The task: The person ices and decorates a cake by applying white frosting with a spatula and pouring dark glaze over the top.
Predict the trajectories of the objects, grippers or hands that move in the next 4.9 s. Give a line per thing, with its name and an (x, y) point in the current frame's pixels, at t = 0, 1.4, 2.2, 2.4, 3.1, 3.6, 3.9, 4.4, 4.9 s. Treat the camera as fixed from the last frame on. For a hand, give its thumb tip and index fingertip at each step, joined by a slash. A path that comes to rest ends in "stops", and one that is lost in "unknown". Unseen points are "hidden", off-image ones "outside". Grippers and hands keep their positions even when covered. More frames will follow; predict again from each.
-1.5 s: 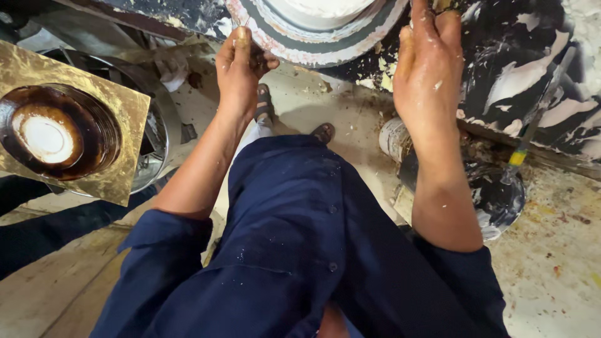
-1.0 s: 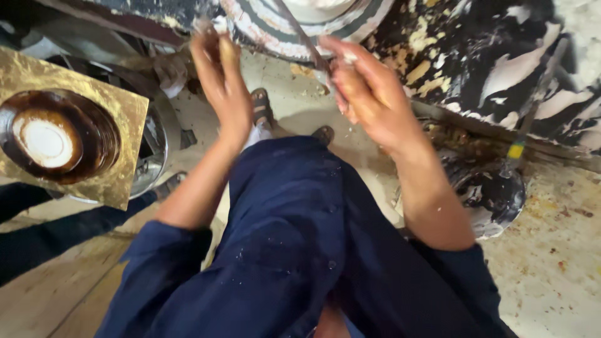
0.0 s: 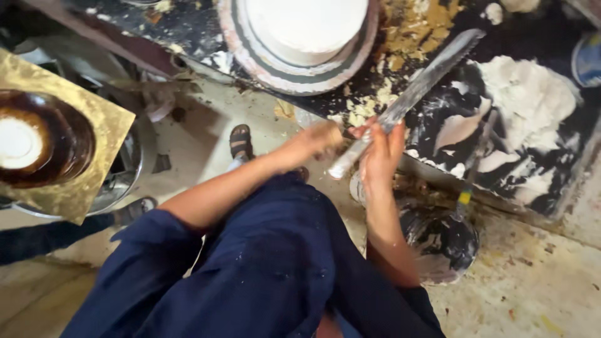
long orange-handled icing knife: (413, 96) hidden (389, 119) (399, 82) (361, 67) (326, 64) (349, 92) (378, 100) (397, 78)
round turntable with white frosted cake: (299, 28) (299, 28) (299, 28) (299, 28) (287, 53) (289, 59) (298, 35) stops
left hand: (331, 132)/(335, 129) (272, 109)/(269, 93) (347, 165)/(342, 150) (287, 113)/(298, 111) (238, 75)/(247, 83) (245, 78)/(252, 84) (295, 130)/(292, 114) (330, 143)/(320, 148) (297, 90)/(308, 102)
right hand: (381, 125)/(388, 108) (349, 113)/(339, 99) (351, 116)/(350, 116) (361, 115)/(358, 115) (354, 86)/(366, 59) (320, 96)/(328, 71) (341, 111)/(340, 97) (506, 134)/(505, 141) (384, 116)/(390, 100)

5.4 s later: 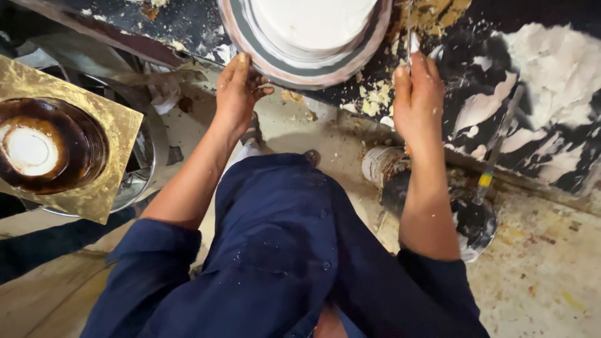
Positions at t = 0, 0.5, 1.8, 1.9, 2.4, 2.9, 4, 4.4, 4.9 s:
long orange-handled icing knife: (409, 38) (383, 44) (436, 102) (411, 73) (417, 22) (394, 32) (496, 111) (459, 79) (446, 46)
round turntable with white frosted cake: (305, 23) (305, 39) outside outside (309, 12) (311, 32) (374, 33) (374, 33) (316, 16)
left hand: (242, 57)/(256, 60) (247, 60)/(259, 70) (356, 160)/(350, 156) (347, 146)/(340, 138) (260, 58)/(273, 66) (255, 59)/(267, 64) (391, 151)/(376, 153) (387, 146)/(390, 123) (261, 47)/(269, 57)
right hand: (400, 70)/(408, 53) (379, 68)/(386, 41) (503, 99)/(516, 93) (460, 102)/(471, 93) (409, 59)/(411, 49) (393, 59)/(396, 36) (591, 102)/(593, 96) (488, 113)/(485, 100) (421, 94)/(446, 71)

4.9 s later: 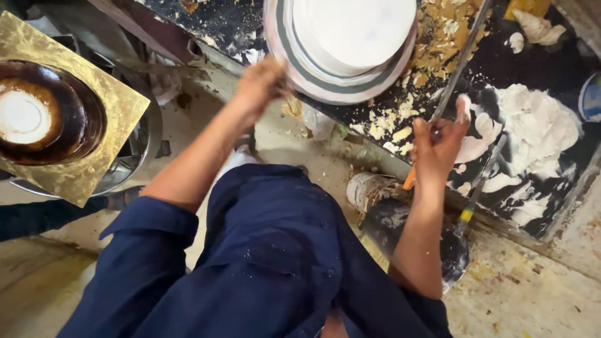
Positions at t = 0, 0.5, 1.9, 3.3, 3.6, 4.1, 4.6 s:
long orange-handled icing knife: (453, 83) (429, 61) (428, 121) (431, 33) (415, 25) (377, 24) (347, 37)
round turntable with white frosted cake: (342, 36) (328, 46) (358, 55) (335, 19) (335, 26) (328, 25) (329, 6)
left hand: (282, 56)/(288, 67) (263, 57)/(278, 62) (384, 161)/(372, 166) (275, 54)/(282, 64) (270, 53)/(280, 63) (272, 56)/(280, 65) (325, 123)/(330, 113)
right hand: (425, 123)/(450, 105) (422, 83)/(428, 75) (446, 117)/(442, 120) (424, 73)/(433, 60) (410, 64)/(415, 52) (378, 71)/(380, 53) (353, 85)/(347, 85)

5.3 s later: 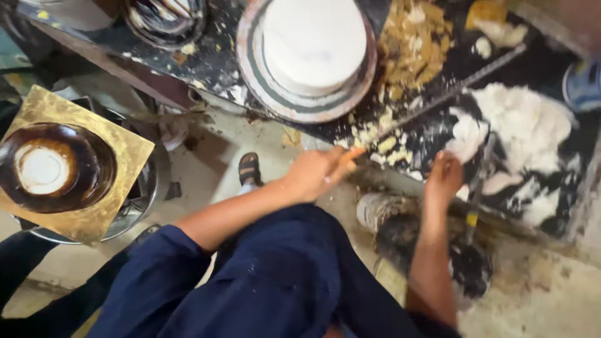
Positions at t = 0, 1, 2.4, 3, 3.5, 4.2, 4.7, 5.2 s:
long orange-handled icing knife: (427, 106) (388, 59) (436, 121) (400, 83) (391, 67) (343, 68) (382, 91) (444, 96)
round turntable with white frosted cake: (308, 54) (323, 62) (311, 53) (310, 55) (321, 61) (318, 62) (313, 46) (313, 46)
left hand: (358, 168)/(350, 158) (277, 106)/(283, 115) (358, 174)/(364, 164) (277, 107)/(285, 111) (267, 100)/(274, 107) (272, 103)/(280, 110) (354, 158)/(353, 161) (360, 168)/(362, 157)
right hand: (433, 142)/(438, 131) (390, 98)/(393, 88) (478, 151)/(486, 145) (393, 132)/(400, 115) (390, 105)/(394, 98) (351, 115)/(352, 100) (380, 111)/(372, 112) (496, 139)/(500, 135)

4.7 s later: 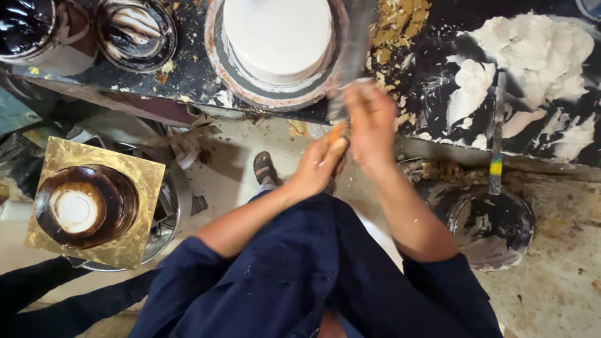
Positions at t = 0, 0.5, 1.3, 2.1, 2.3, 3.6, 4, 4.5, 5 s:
long orange-handled icing knife: (351, 70) (416, 60) (385, 42) (352, 42) (341, 44) (414, 108) (440, 109) (409, 95) (374, 58)
round turntable with white frosted cake: (277, 42) (277, 42) (278, 48) (278, 67) (276, 67) (289, 56) (289, 56) (289, 56) (276, 55)
left hand: (340, 146)/(340, 148) (348, 154)/(349, 142) (217, 91)/(226, 87) (237, 112)/(245, 113) (239, 113)/(248, 111) (368, 148)/(360, 159) (376, 164)/(368, 164) (290, 116)/(297, 114) (286, 119)/(291, 116)
right hand: (353, 92)/(346, 95) (489, 89)/(493, 84) (379, 95)/(385, 96) (361, 65)/(362, 56) (351, 70)/(350, 55) (472, 79)/(465, 79) (508, 128)/(516, 123) (395, 121)/(393, 105) (373, 101)/(373, 90)

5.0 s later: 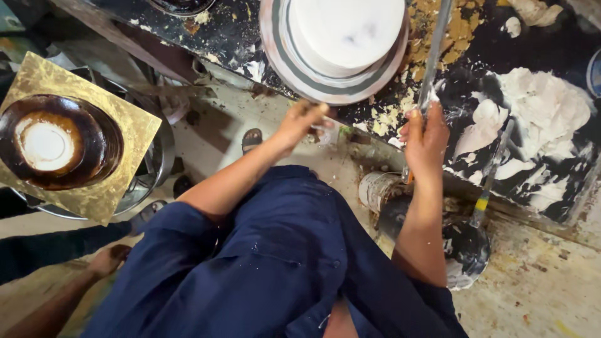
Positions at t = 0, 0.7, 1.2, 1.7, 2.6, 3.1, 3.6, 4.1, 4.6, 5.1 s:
long orange-handled icing knife: (430, 70) (409, 48) (391, 44) (293, 64) (458, 126) (446, 71) (408, 48) (392, 57) (355, 52) (360, 74)
round turntable with white frosted cake: (336, 38) (335, 38) (332, 39) (334, 39) (332, 32) (321, 31) (320, 40) (320, 53) (320, 55) (318, 21)
left hand: (320, 106)/(323, 104) (272, 68)/(278, 78) (273, 67)/(280, 75) (267, 64)/(271, 61) (381, 164)/(370, 165) (301, 89)/(308, 96) (262, 71)/(273, 76) (264, 75)/(275, 82) (272, 78)/(282, 83) (329, 137)/(334, 128)
right hand: (415, 112)/(418, 101) (404, 87)/(410, 79) (387, 88)/(394, 76) (332, 113)/(332, 100) (486, 153)/(488, 146) (415, 116)/(428, 100) (410, 80)/(412, 75) (393, 82)/(397, 68) (358, 86)/(359, 72) (356, 99)/(353, 96)

